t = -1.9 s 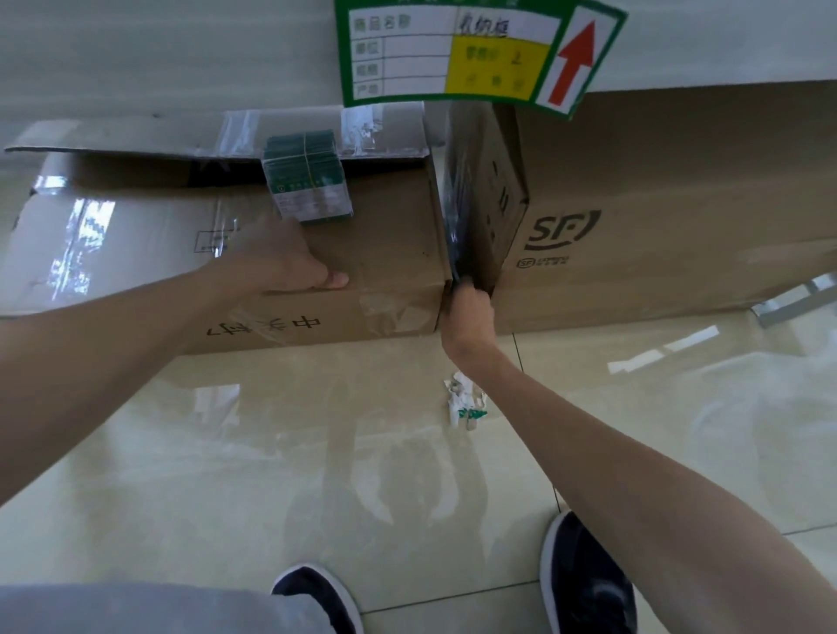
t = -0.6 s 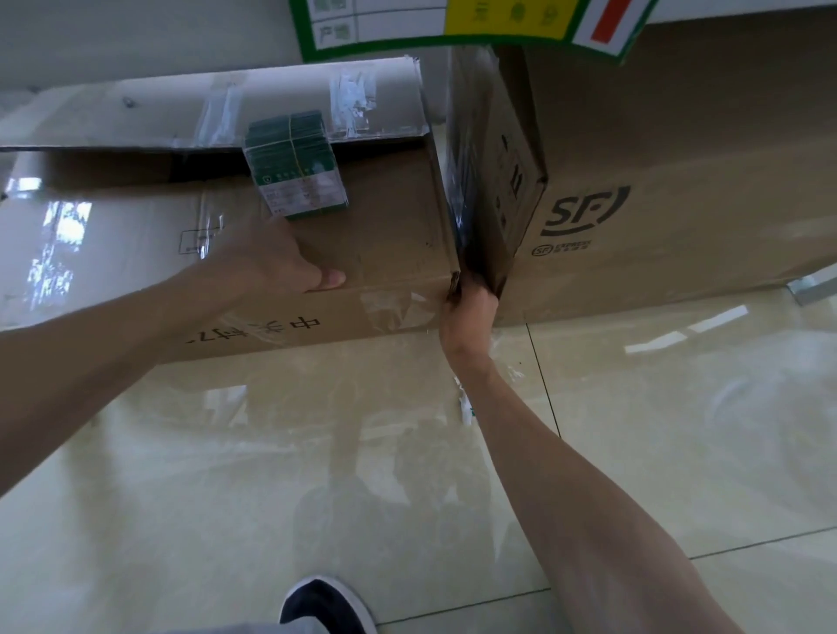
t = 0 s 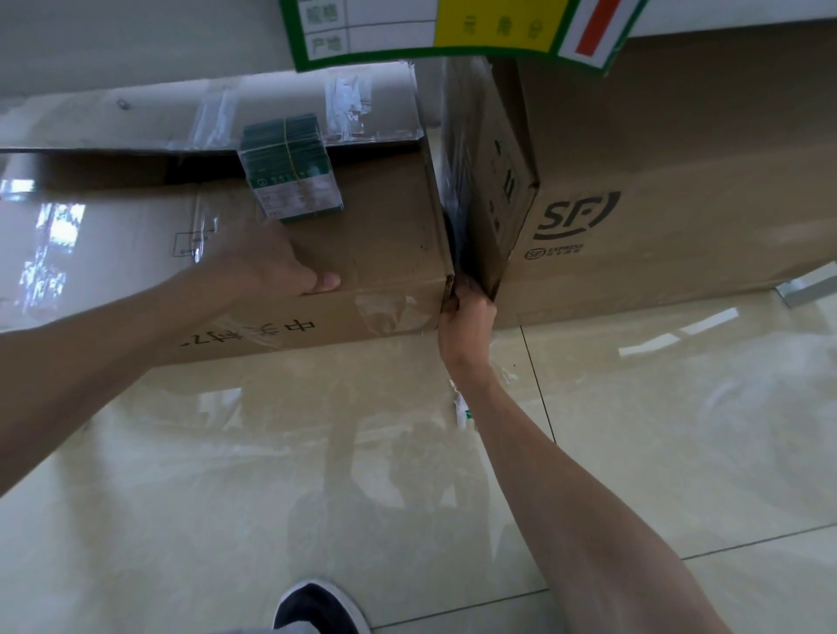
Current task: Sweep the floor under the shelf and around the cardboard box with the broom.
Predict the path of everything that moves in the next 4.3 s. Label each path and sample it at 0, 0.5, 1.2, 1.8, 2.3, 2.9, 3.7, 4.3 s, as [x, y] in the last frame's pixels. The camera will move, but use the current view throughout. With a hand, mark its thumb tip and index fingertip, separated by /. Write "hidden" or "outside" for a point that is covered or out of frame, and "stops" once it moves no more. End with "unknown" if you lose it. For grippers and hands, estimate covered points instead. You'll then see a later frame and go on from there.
small blue hand broom with yellow bristles: hidden [462, 262] [470, 283] [467, 330] [509, 358] [475, 400] [437, 374] [559, 384]
left hand: [343, 279]/[290, 258] [342, 277]/[279, 261] [343, 279]/[283, 254] [343, 282]/[287, 271] [375, 289]/[335, 256] [424, 283]/[432, 197] [442, 303]/[429, 229] [433, 298]/[426, 242]
right hand: [461, 303]/[451, 270] [460, 309]/[450, 277] [483, 342]/[477, 295] [481, 376]/[472, 338] [557, 374]/[545, 343] [512, 392]/[505, 395] [471, 365]/[464, 378] [613, 393]/[613, 406]

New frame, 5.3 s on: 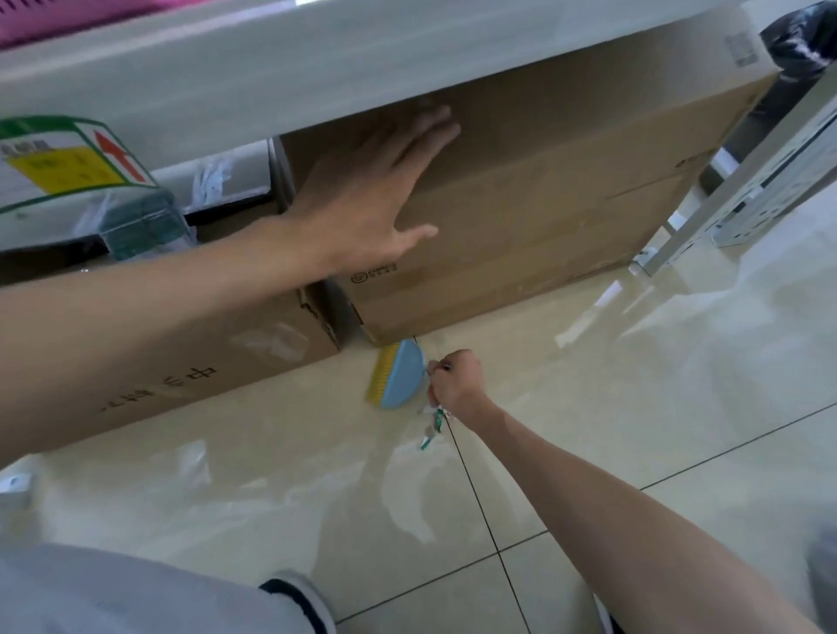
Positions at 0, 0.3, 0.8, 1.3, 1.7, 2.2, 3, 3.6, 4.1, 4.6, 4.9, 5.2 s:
small blue hand broom with yellow bristles: [400, 374] [449, 362] [421, 424] [488, 368] [446, 399] [495, 346] [526, 346] [560, 342] [606, 328] [689, 278] [699, 257] [699, 252]
left hand: [439, 230]/[451, 117] [457, 216]/[470, 109] [527, 196]/[558, 83] [537, 200]/[593, 87] [538, 201]/[594, 92] [538, 199]/[595, 93] [542, 200]/[600, 95] [540, 200]/[597, 97] [549, 199]/[604, 96] [727, 128]/[750, 23] [736, 119]/[778, 33] [732, 109]/[775, 39]
right hand: [439, 370]/[439, 386] [485, 371]/[485, 385] [459, 397]/[469, 414] [525, 340]/[527, 343] [482, 368]/[483, 381] [531, 341]/[540, 361] [566, 336]/[574, 358] [600, 323]/[602, 329] [655, 325]/[657, 345] [723, 306]/[710, 308] [711, 282]/[724, 282] [714, 273]/[717, 269]

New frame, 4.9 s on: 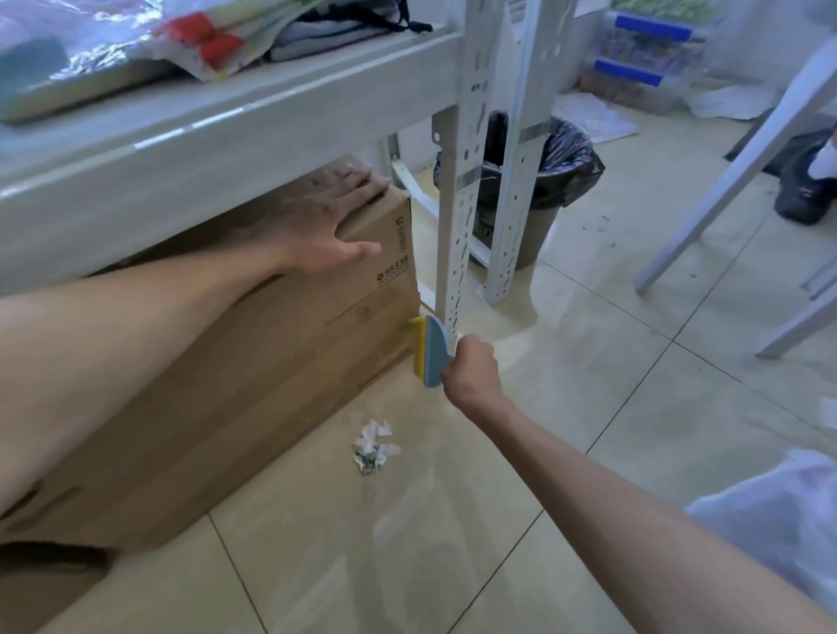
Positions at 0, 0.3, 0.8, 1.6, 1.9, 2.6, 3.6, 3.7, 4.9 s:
small blue hand broom with yellow bristles: [432, 349] [437, 340] [422, 316] [424, 341] [425, 372] [420, 337] [472, 308] [469, 297] [439, 305]
right hand: [451, 368]/[456, 368] [454, 357]/[457, 350] [445, 337]/[433, 323] [436, 386]/[434, 376] [438, 403]/[437, 403] [427, 382]/[427, 383] [492, 293]/[494, 295] [483, 280]/[486, 287] [441, 286]/[444, 281]

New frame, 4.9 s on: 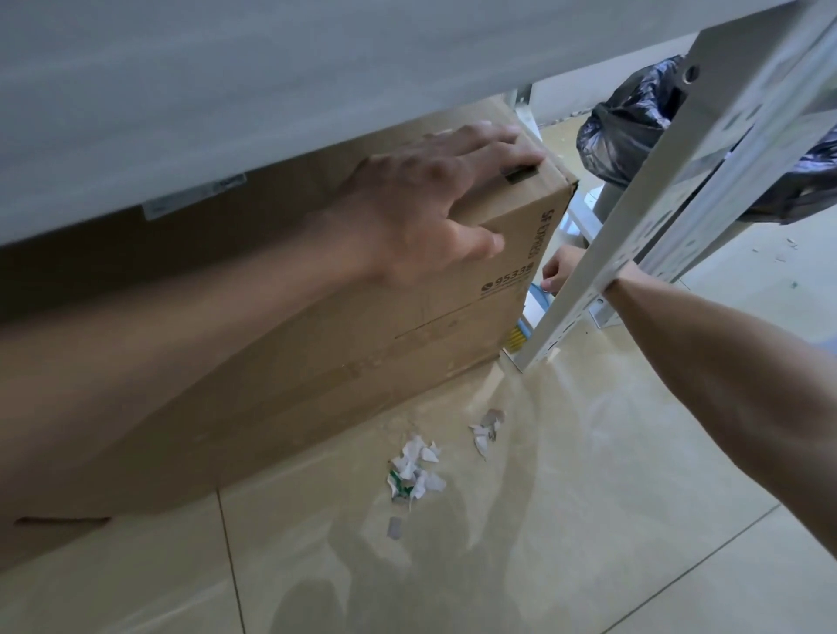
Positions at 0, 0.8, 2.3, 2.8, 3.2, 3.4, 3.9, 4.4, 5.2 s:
small blue hand broom with yellow bristles: [532, 314] [536, 294] [531, 412] [442, 404] [450, 405] [429, 450] [393, 479] [491, 493] [389, 527]
left hand: [510, 233]/[548, 137] [511, 231]/[548, 137] [507, 222]/[541, 132] [493, 246]/[529, 126] [331, 361]/[391, 214] [309, 345]/[385, 215] [313, 333]/[381, 217] [311, 329]/[378, 214] [250, 416]/[291, 258]
right hand: [542, 291]/[548, 285] [564, 302]/[570, 282] [528, 463]/[522, 456] [465, 463]/[456, 448] [464, 466]/[447, 452] [433, 518]/[423, 493] [432, 605]/[425, 568] [469, 556]/[459, 535] outside/[400, 601]

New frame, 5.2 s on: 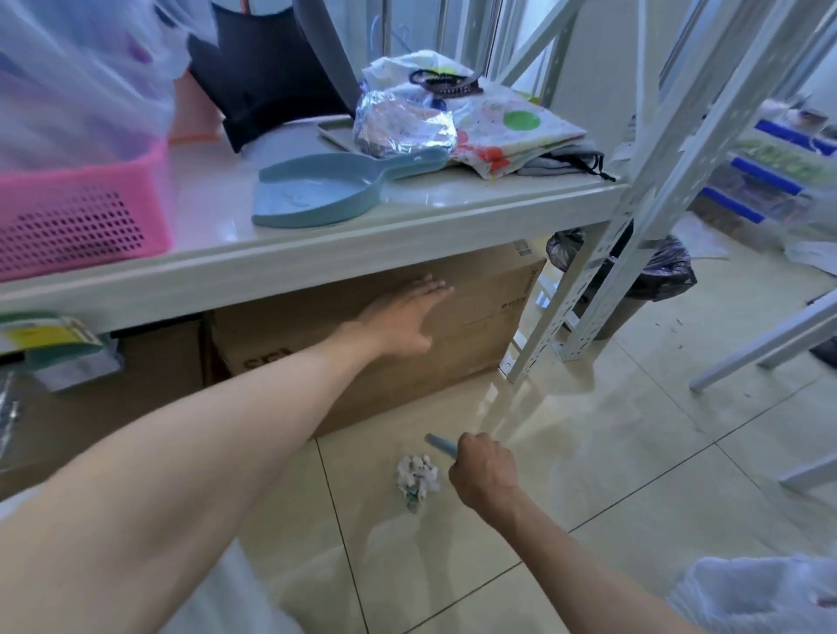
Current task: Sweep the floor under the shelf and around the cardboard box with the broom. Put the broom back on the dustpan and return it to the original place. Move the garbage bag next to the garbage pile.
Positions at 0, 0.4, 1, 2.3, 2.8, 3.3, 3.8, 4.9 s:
small blue hand broom with yellow bristles: [442, 446] [477, 406] [514, 282] [476, 131] stops
white garbage bag with red print: [758, 596] [758, 596] [758, 596] [758, 596] [758, 596] [758, 596] outside [671, 466]
left hand: [430, 332]/[450, 278] [380, 413]/[383, 347] [380, 320]/[389, 221] [458, 116]/[447, 67] [735, 187]/[715, 123] outside [817, 631]/[751, 597] [602, 424]/[602, 430]
right hand: [464, 456]/[464, 450] [515, 423]/[512, 421] [579, 274]/[574, 277] [517, 110]/[529, 103] outside outside outside [762, 446]/[774, 469]

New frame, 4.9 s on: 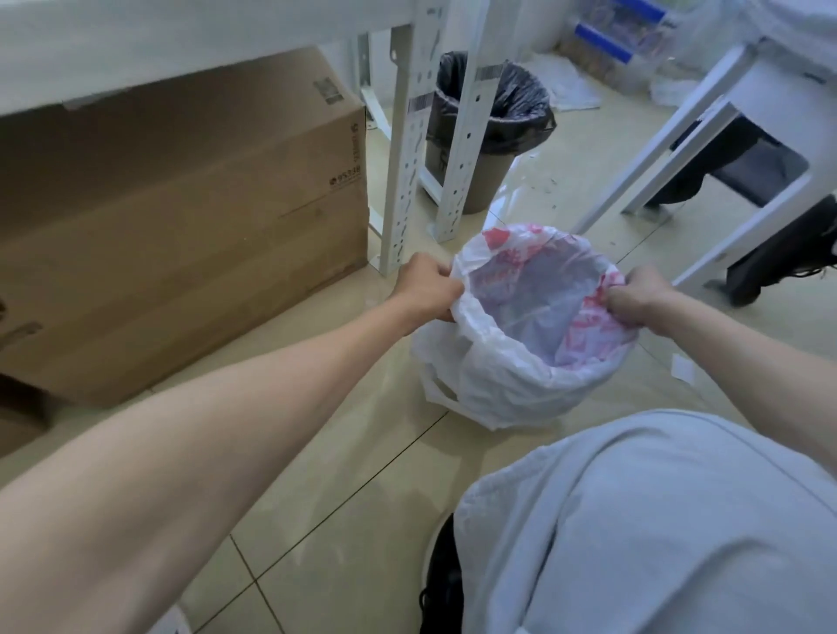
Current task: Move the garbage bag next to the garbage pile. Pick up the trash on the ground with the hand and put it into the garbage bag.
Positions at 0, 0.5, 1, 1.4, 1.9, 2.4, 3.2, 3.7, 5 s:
white garbage bag with red print: [523, 324] [438, 301] [445, 301] stops
pile of white and green paper scraps: [284, 401] [284, 401] [284, 401] [284, 401] [282, 401] [267, 306] [277, 411] stops
left hand: [449, 297]/[453, 303] [366, 272]/[369, 279] [269, 319]/[251, 300] [262, 421]/[242, 384] [265, 408]/[268, 412] [249, 321]/[243, 333] [388, 272]/[401, 261] [246, 395]/[246, 368] [276, 419]/[278, 414]
right hand: [606, 284]/[615, 303] [512, 279]/[520, 290] [443, 213]/[457, 218] [286, 368]/[280, 353] [280, 404]/[288, 392] [294, 305]/[293, 288] [469, 263]/[466, 251] [331, 302]/[328, 279] [288, 413]/[282, 401]

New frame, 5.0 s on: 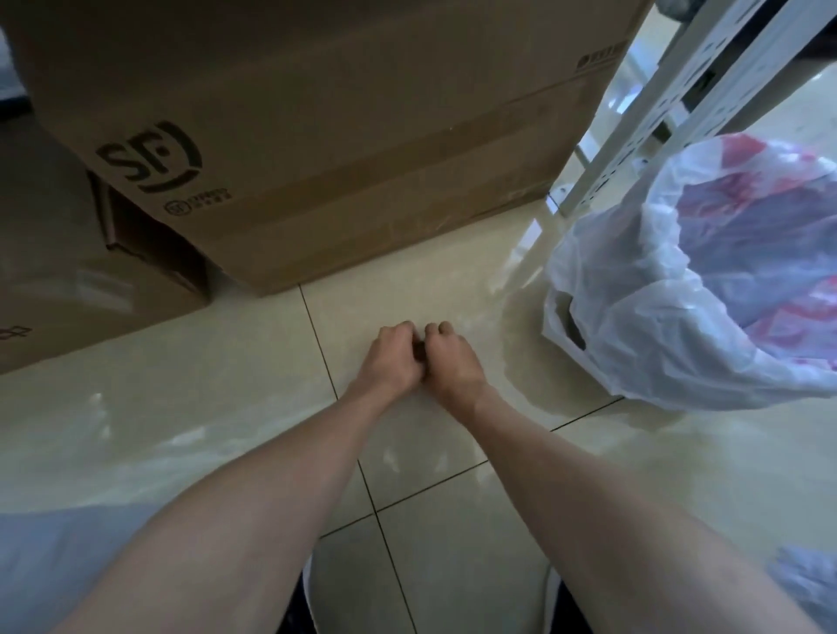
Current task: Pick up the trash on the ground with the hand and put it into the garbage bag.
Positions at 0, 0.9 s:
left hand: [419, 355]/[421, 351] [757, 216]/[764, 216]
right hand: [435, 354]/[428, 338] outside

